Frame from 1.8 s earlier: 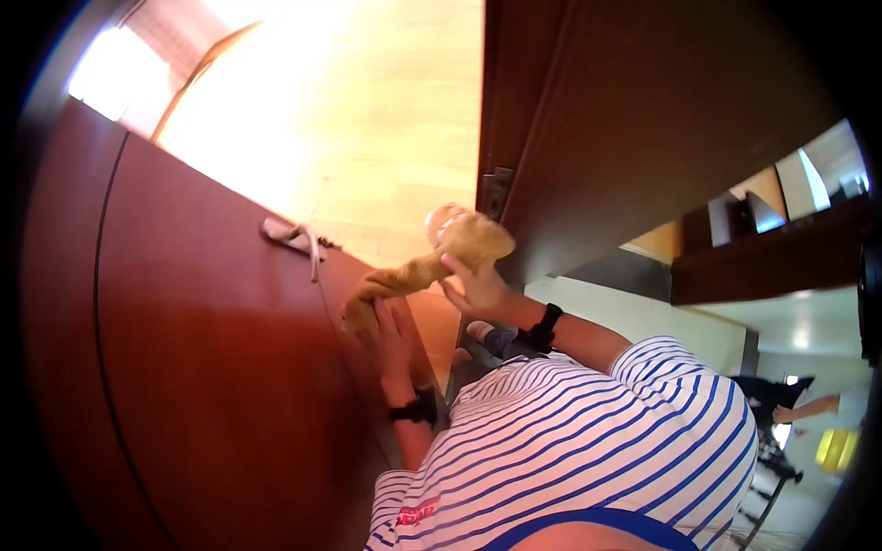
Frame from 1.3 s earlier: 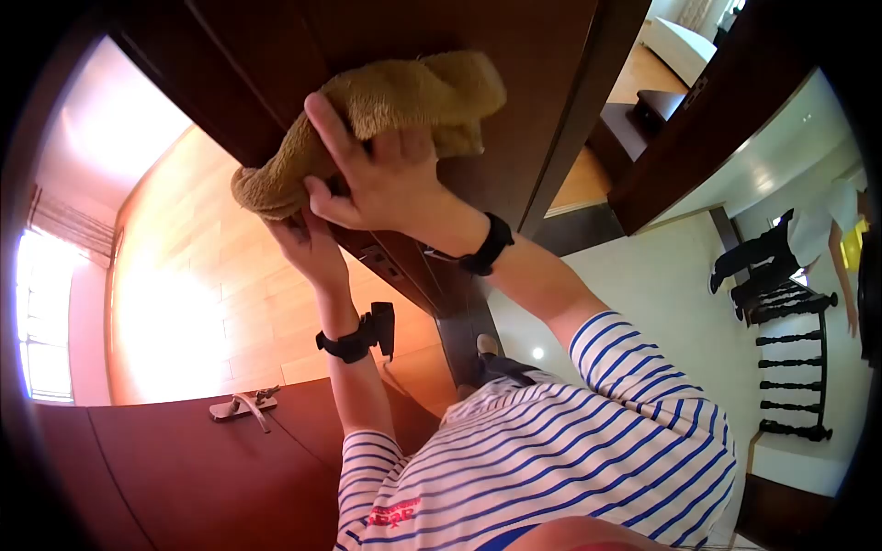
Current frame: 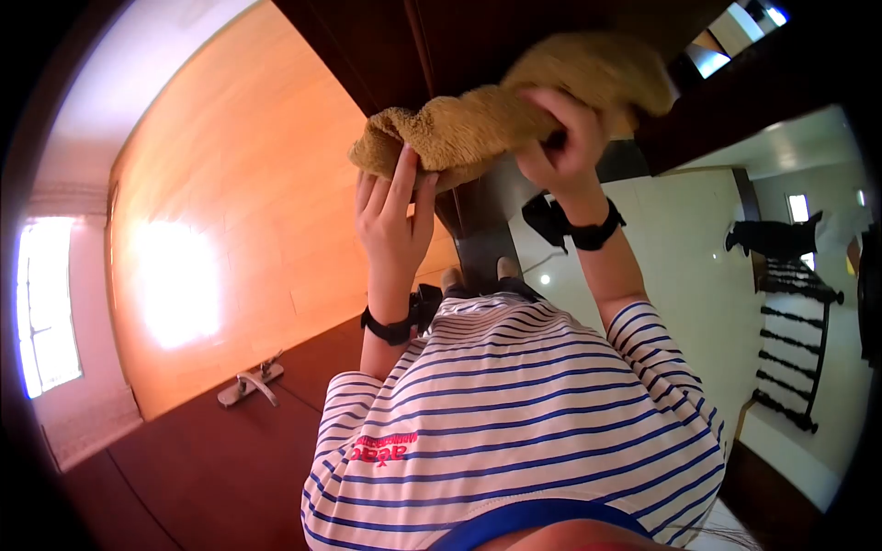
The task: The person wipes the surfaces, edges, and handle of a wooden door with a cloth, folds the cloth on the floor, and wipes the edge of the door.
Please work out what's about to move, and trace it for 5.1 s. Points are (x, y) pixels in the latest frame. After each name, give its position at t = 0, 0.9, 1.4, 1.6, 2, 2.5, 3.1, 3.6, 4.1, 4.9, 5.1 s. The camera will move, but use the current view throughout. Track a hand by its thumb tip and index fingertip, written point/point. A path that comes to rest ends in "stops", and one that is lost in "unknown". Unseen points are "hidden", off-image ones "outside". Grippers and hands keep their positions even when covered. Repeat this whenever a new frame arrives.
mustard-brown cleaning cloth: (496, 117) (569, 35) (536, 142) (601, 117) (608, 60) (551, 189) (544, 335) (548, 407) (599, 508) (590, 501) (601, 533)
left hand: (428, 178)/(416, 151) (549, 101)/(524, 53) (531, 177)/(524, 145) (574, 167)/(580, 128) (593, 108)/(593, 85) (532, 196)/(533, 186) (561, 285)/(557, 282) (579, 379)/(572, 378) (644, 473)/(643, 479) (625, 470)/(633, 480) (630, 496)/(642, 512)
right hand: (499, 135)/(512, 103) (592, 19)/outside (555, 139)/(583, 114) (613, 103)/(648, 80) (609, 45)/(625, 21) (568, 227)/(567, 216) (526, 353)/(522, 356) (512, 430)/(506, 431) (565, 527)/(563, 541) (576, 489)/(568, 519) (586, 529)/outside

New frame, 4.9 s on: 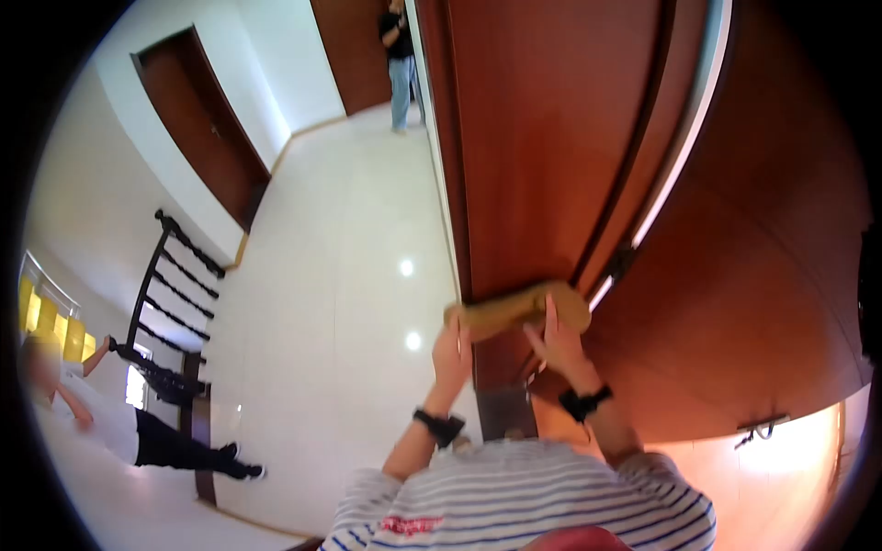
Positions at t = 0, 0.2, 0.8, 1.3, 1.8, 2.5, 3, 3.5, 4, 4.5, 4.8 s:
mustard-brown cleaning cloth: (517, 309) (541, 287) (492, 298) (513, 378) (510, 379) (506, 380) (499, 351) (475, 174) (469, 261) (472, 321) (470, 362)
left hand: (466, 333)/(454, 311) (490, 322)/(478, 292) (476, 340)/(475, 319) (462, 383)/(463, 387) (525, 371)/(522, 354) (491, 385)/(491, 371) (474, 336)/(463, 313) (448, 195)/(403, 154) (449, 265)/(427, 242) (460, 337)/(449, 315) (454, 354)/(449, 330)
right hand: (528, 328)/(547, 294) (551, 296)/(595, 253) (472, 310)/(475, 308) (543, 367)/(543, 358) (501, 412)/(494, 399) (515, 370)/(509, 365) (551, 343)/(545, 331) (474, 192)/(478, 147) (453, 278)/(447, 269) (463, 342)/(452, 329) (492, 363)/(490, 343)

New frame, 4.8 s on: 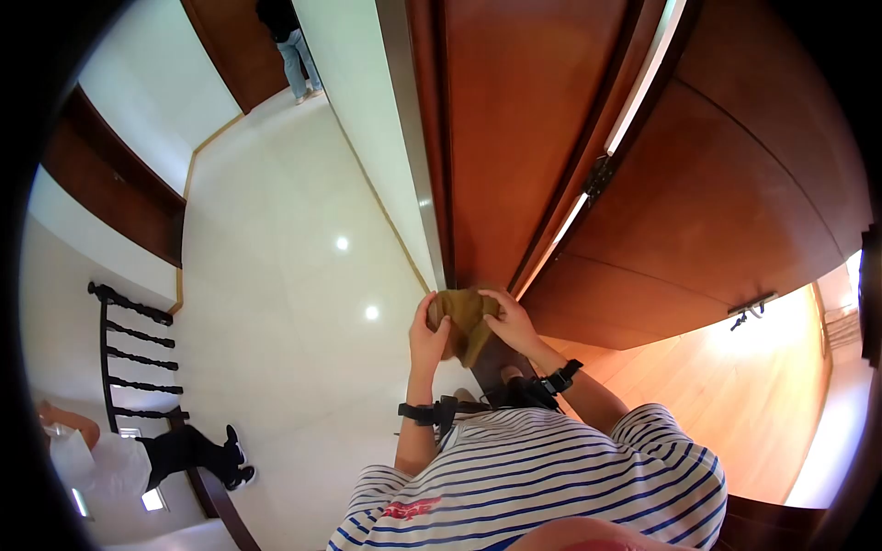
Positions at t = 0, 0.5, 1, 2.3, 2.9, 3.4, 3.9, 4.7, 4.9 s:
mustard-brown cleaning cloth: (464, 320) (472, 355) (480, 341) (464, 77) (472, 86) (486, 185) (487, 216) (478, 236) (464, 243)
left hand: (444, 316)/(430, 292) (443, 353)/(438, 339) (443, 351)/(442, 340) (472, 149)/(452, 108) (469, 159)/(432, 107) (459, 209)/(445, 186) (455, 238)/(462, 219) (464, 270)/(455, 245) (456, 256)/(445, 244)
right hand: (488, 314)/(480, 292) (507, 347)/(501, 338) (503, 359)/(501, 327) (473, 122)/(450, 75) (460, 120)/(456, 85) (455, 218)/(443, 189) (460, 244)/(457, 209) (500, 222)/(508, 197) (490, 228)/(477, 224)

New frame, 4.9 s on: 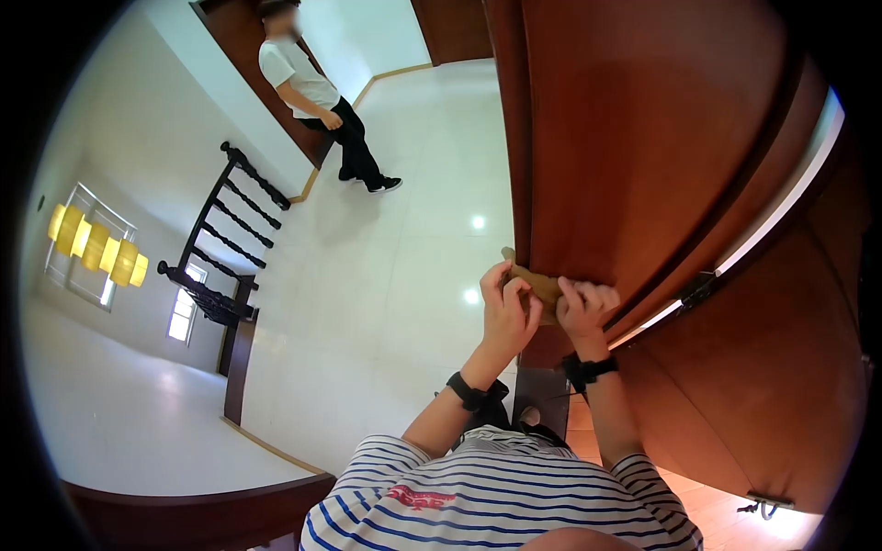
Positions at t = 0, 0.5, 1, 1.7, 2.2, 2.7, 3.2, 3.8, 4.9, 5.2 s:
mustard-brown cleaning cloth: (542, 289) (541, 355) (595, 365) (605, 341) (668, 268) (622, 322) (563, 362) (489, 364) (497, 367) (500, 335)
left hand: (530, 296)/(523, 282) (526, 362)/(525, 349) (586, 366)/(580, 371) (587, 316)/(581, 319) (622, 292)/(609, 251) (600, 327)/(609, 312) (510, 358)/(514, 350) (500, 370)/(503, 354) (456, 349)/(473, 362) (459, 332)/(466, 321)
right hand: (574, 288)/(561, 279) (558, 345)/(564, 341) (602, 373)/(614, 364) (633, 360)/(635, 351) (694, 260)/(714, 234) (624, 313)/(634, 303) (604, 363)/(606, 348) (511, 423)/(504, 409) (532, 357)/(531, 360) (527, 357)/(533, 346)

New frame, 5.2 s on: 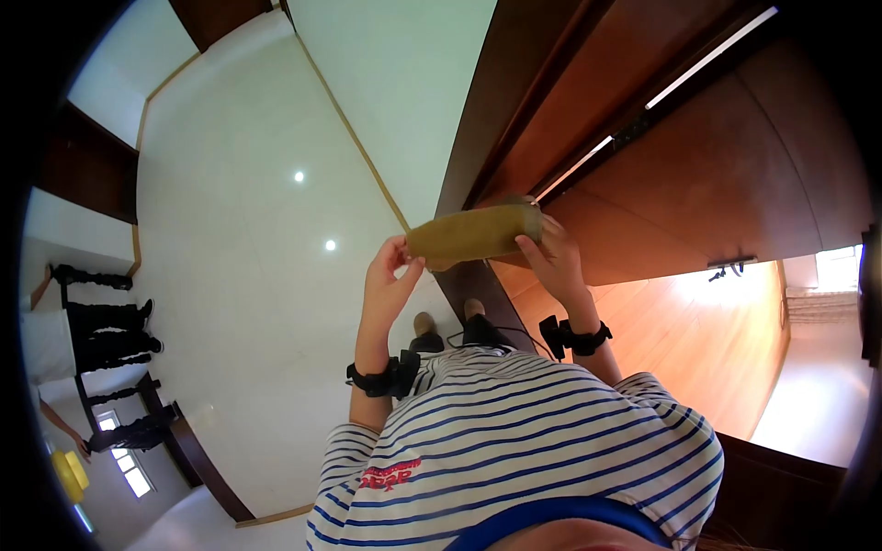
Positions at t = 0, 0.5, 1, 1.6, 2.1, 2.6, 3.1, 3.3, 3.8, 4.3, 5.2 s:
mustard-brown cleaning cloth: (473, 234) (534, 84) (500, 87) (456, 182) (442, 238) (411, 228) (461, 194) (476, 155) (513, 15) (497, 62) (465, 196)
left hand: (421, 259)/(419, 243) (522, 133)/(463, 60) (503, 137)/(458, 83) (460, 191)/(441, 169) (437, 235)/(430, 225) (434, 241)/(418, 225) (428, 198)/(385, 181) (431, 148)/(368, 127) (494, 15)/outside (469, 98)/(479, 67) (442, 213)/(446, 204)
right hand: (520, 239)/(518, 224) (557, 116)/(568, 91) (486, 111)/(486, 87) (438, 198)/(444, 193) (444, 252)/(440, 245) (428, 243)/(417, 236) (510, 170)/(505, 161) (528, 132)/(522, 118) (503, 11)/outside (478, 92)/(495, 63) (456, 204)/(453, 197)

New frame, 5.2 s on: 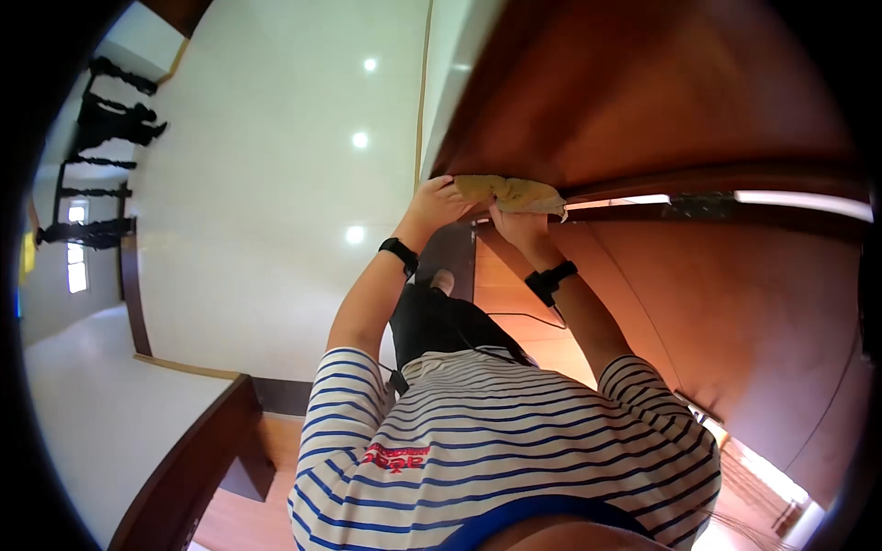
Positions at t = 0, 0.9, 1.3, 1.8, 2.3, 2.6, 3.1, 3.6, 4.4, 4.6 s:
mustard-brown cleaning cloth: (507, 194) (469, 213) (636, 234) (680, 247) (656, 311) (710, 395) (681, 361) (626, 410) (592, 476) (595, 465)
reddish-brown wooden door with lever handle: (724, 324) (724, 324) (724, 324) (724, 324) (724, 324) (724, 324) (671, 290) (547, 467) (486, 509) (507, 520)
left hand: (471, 195)/(481, 189) (461, 230)/(459, 205) (602, 253)/(620, 234) (649, 253)/(649, 233) (638, 352)/(651, 321) (692, 392)/(709, 385) (668, 368)/(672, 360) (610, 421)/(614, 415) (579, 496)/(562, 511) (596, 465)/(592, 488)
right hand: (492, 197)/(494, 187) (476, 237)/(483, 224) (636, 250)/(653, 249) (671, 244)/(683, 242) (640, 319)/(648, 312) (712, 403)/(718, 403) (706, 345)/(695, 341) (641, 405)/(639, 401) (596, 469)/(592, 467) (593, 456)/(590, 454)

